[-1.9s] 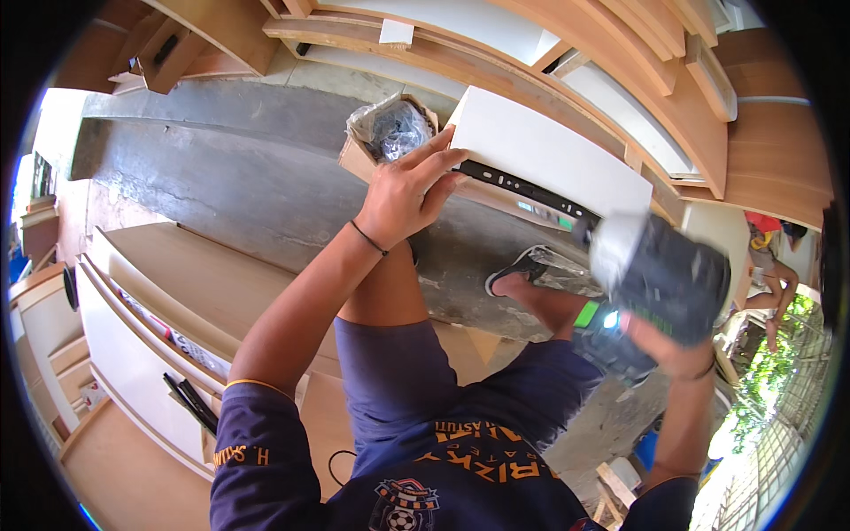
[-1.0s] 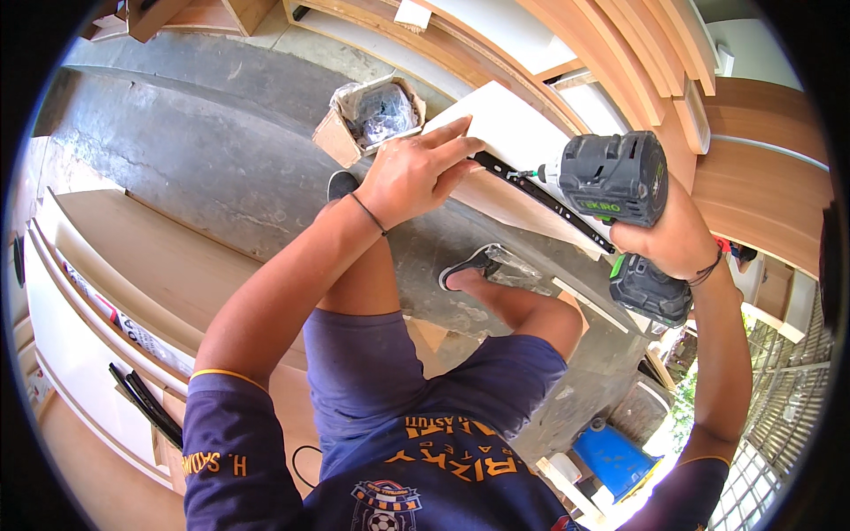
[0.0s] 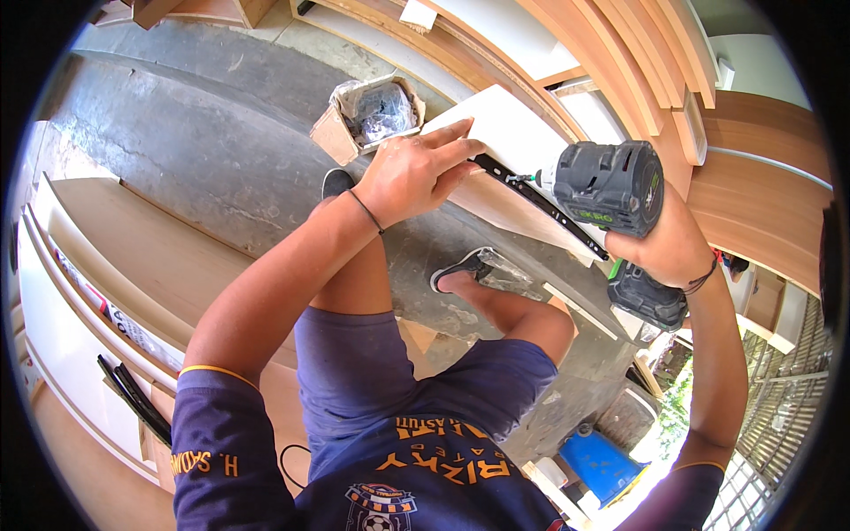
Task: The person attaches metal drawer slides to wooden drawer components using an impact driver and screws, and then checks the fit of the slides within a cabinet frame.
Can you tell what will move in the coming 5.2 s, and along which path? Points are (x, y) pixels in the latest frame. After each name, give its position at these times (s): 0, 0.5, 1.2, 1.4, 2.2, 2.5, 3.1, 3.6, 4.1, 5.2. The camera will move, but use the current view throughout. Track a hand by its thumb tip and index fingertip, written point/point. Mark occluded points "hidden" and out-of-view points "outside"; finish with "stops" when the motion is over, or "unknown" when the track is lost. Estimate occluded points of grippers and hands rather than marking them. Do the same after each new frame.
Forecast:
black and green cordless impact driver: (615, 211) (610, 211) (603, 206) (601, 202) (591, 185) (593, 189) (652, 320) (619, 350) (576, 261) (574, 246)
wooden drawer with white sides: (513, 165) (513, 165) (513, 165) (513, 165) (513, 165) (513, 165) (513, 165) (488, 163) (462, 154) (486, 296)
right hand: (613, 238)/(601, 192) (607, 234)/(592, 187) (597, 231)/(587, 187) (596, 228)/(585, 183) (603, 218)/(580, 176) (600, 221)/(581, 181) (606, 324)/(618, 275) (590, 331)/(603, 320) (551, 253)/(561, 243) (552, 233)/(559, 230)

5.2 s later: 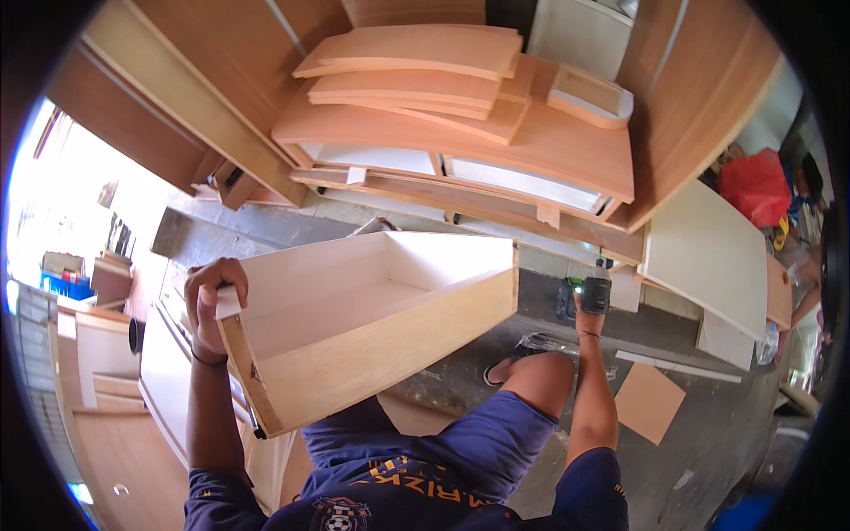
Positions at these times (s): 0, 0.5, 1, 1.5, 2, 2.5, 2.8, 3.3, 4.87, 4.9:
black and green cordless impact driver: (588, 293) (578, 308) (580, 304) (582, 300) stops
wooden drawer with white sides: (372, 325) (352, 328) (488, 219) (474, 250) (485, 247) (505, 242) (505, 233) (466, 241) stops
left hand: (207, 283)/(239, 299) (147, 312)/(187, 315) (295, 224)/(323, 207) (319, 280)/(331, 275) (328, 277)/(339, 273) (337, 274)/(343, 268) (273, 336)/(269, 331) (225, 420)/(219, 413) (202, 420)/(204, 413) (197, 415)/(199, 407)
right hand: (572, 292)/(586, 286) (584, 303)/(596, 294) (661, 145)/(651, 141) (460, 200)/(501, 207) (468, 201)/(508, 212) (496, 187)/(517, 187) (504, 176)/(521, 166) (515, 280)/(526, 258) (421, 422)/(430, 405) (417, 422)/(426, 404)

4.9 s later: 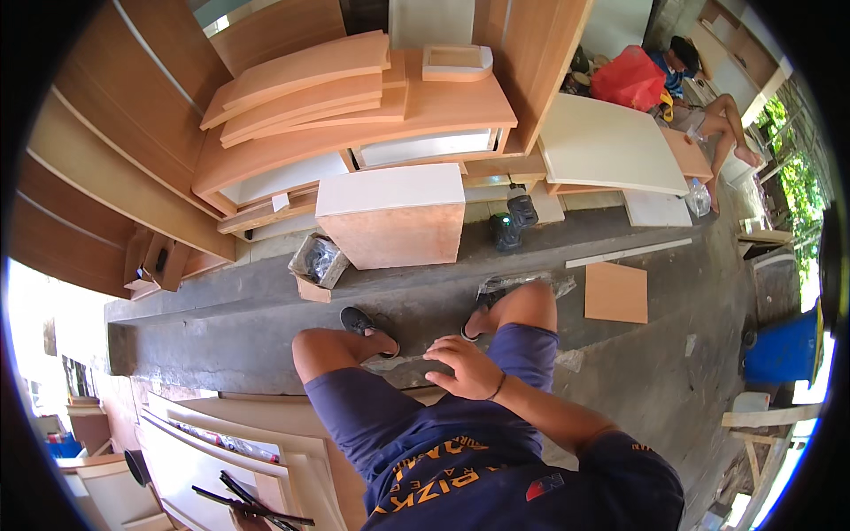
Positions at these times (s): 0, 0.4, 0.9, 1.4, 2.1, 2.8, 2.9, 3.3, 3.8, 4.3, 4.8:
wide black drawer slide outer rail: (252, 508) (371, 438) (411, 408) (393, 412) (385, 420) (385, 398) (384, 396) (333, 347) (321, 351) (220, 405) (231, 446)
left hand: (231, 498)/(228, 490) (354, 429)/(363, 422) (422, 402)/(418, 421) (405, 412)/(397, 420) (401, 412)/(397, 422) (406, 388)/(405, 397) (406, 386)/(406, 393) (320, 297)/(341, 297) (294, 297)/(309, 303) (174, 394)/(193, 388) (197, 432)/(211, 429)
right hand: (429, 377)/(427, 358) (386, 428)/(369, 391) (432, 369)/(430, 357) (418, 363)/(419, 356) (411, 346)/(412, 355) (408, 324)/(409, 327) (408, 320)/(408, 320) (381, 343)/(382, 359) (383, 383)/(374, 380) (422, 424)/(410, 406) (380, 416)/(362, 405)

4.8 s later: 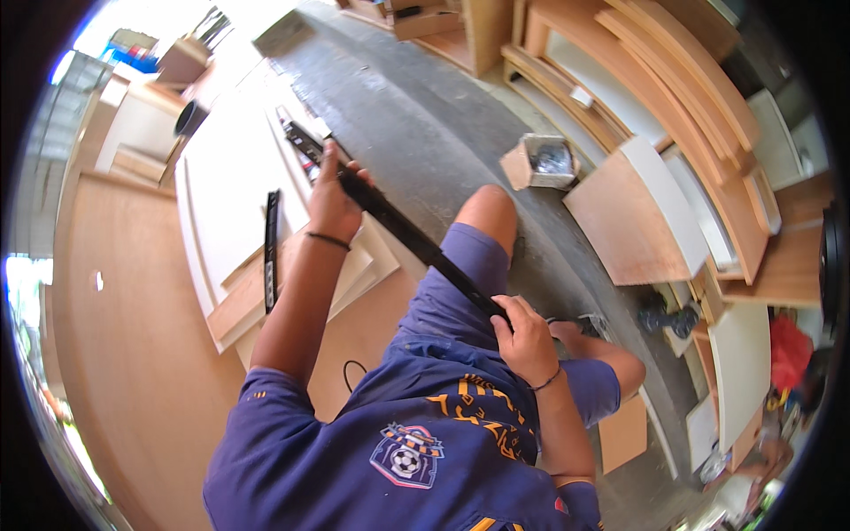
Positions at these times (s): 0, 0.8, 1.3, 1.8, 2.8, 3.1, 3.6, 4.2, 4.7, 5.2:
wide black drawer slide outer rail: (361, 192) (365, 233) (350, 228) (276, 224) (297, 224) stops
narrow black drawer slide inner rail: (478, 295) (527, 338) (534, 346) (607, 350) (694, 298) (697, 295) (717, 290) (685, 246) (666, 237) (670, 233)
left hand: (327, 142)/(338, 154) (322, 183)/(332, 194) (305, 177)/(316, 187) (293, 182)/(284, 181) (609, 149)/(599, 148) (597, 160)/(594, 164) (598, 171)/(597, 176) (538, 160)/(540, 161) (541, 177)/(542, 177) (542, 170)/(542, 172)
right hand: (500, 321)/(500, 298) (508, 325)/(514, 330) (519, 336)/(525, 342) (602, 349)/(599, 344) (693, 299)/(692, 298) (695, 292)/(693, 290) (723, 302)/(720, 300) (707, 272)/(716, 276) (689, 279)/(691, 278) (683, 292)/(686, 289)

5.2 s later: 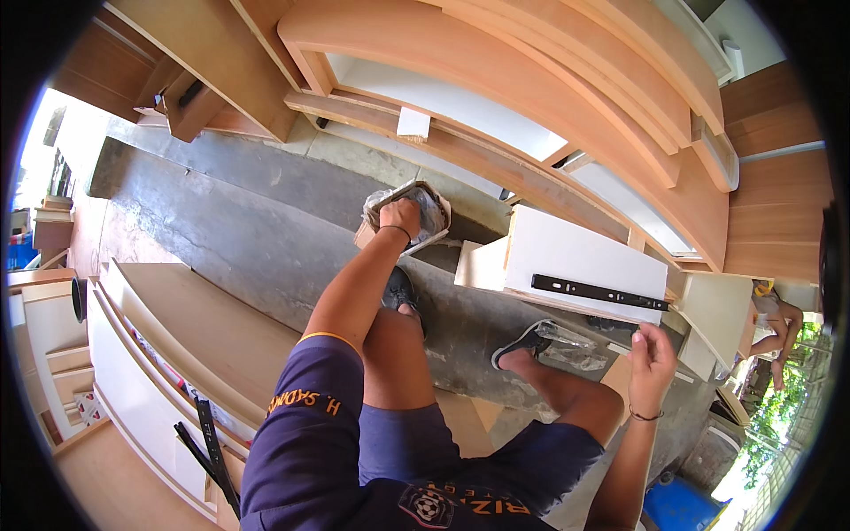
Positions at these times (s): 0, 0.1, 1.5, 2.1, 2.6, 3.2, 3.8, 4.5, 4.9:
black and green cordless impact driver: (608, 323) (608, 323) (608, 323) (630, 341) (616, 516) (584, 514) (599, 507) (616, 484) (620, 479)
wooden drawer with white sides: (564, 265) (564, 265) (564, 265) (564, 265) (564, 265) (564, 265) (564, 265) (578, 281) (578, 290)
small metal screw: hidden hidden hidden hidden (597, 483) (592, 519) (637, 473) (668, 442) (672, 434)
left hand: (410, 216)/(411, 216) (410, 216)/(412, 216) (461, 29)/(456, 32) (500, 379)/(504, 375) (578, 447)/(583, 456) (582, 477)/(576, 479) (592, 431)/(593, 407) (516, 282)/(508, 250) (489, 217)/(461, 171)
right hand: (637, 337)/(640, 327) (641, 344)/(644, 335) (592, 341)/(613, 332) (617, 335)/(620, 329) (589, 498)/(620, 472) (555, 497)/(579, 482) (589, 496)/(624, 466) (619, 486)/(641, 458) (628, 479)/(648, 451)

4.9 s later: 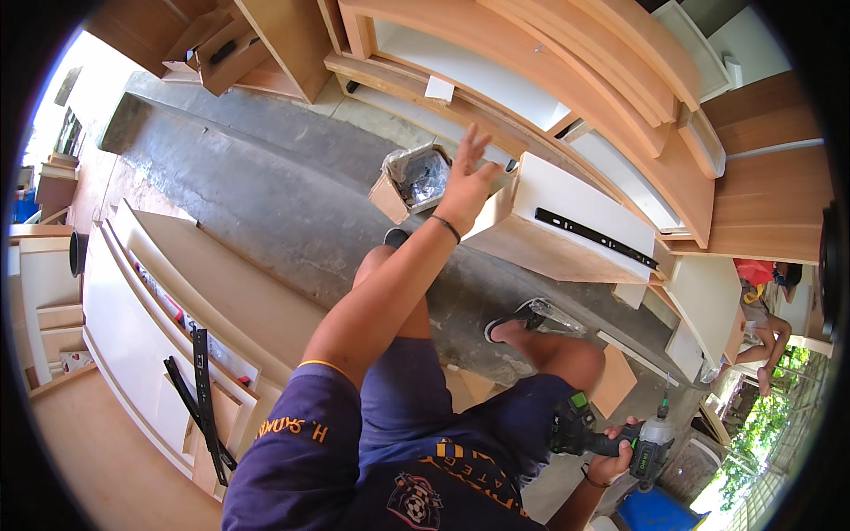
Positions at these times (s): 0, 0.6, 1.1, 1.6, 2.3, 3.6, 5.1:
black and green cordless impact driver: (615, 438) (611, 440) (608, 439) (677, 394) (736, 181) (728, 173) (728, 173)
wooden drawer with white sides: (564, 223) (564, 223) (585, 230) (585, 232) (584, 225) (575, 220) (575, 220)
narrow black drawer slide inner rail: (598, 238) (599, 237) (591, 237) (578, 239) (575, 243) stops
small metal screw: (667, 381) (666, 385) (668, 383) (755, 323) (752, 94) (739, 88) (739, 88)
left hand: (499, 167)/(476, 130) (542, 237)/(553, 217) (532, 228)/(538, 208) (507, 218)/(516, 202) (510, 229)/(517, 203) (516, 225)/(522, 210) (520, 229)/(526, 210)
right hand: (622, 443)/(640, 417) (618, 445)/(637, 418) (615, 447)/(633, 418) (688, 405)/(707, 367) (742, 169)/(749, 155) (623, 278)/(627, 257) (628, 280)/(629, 259)

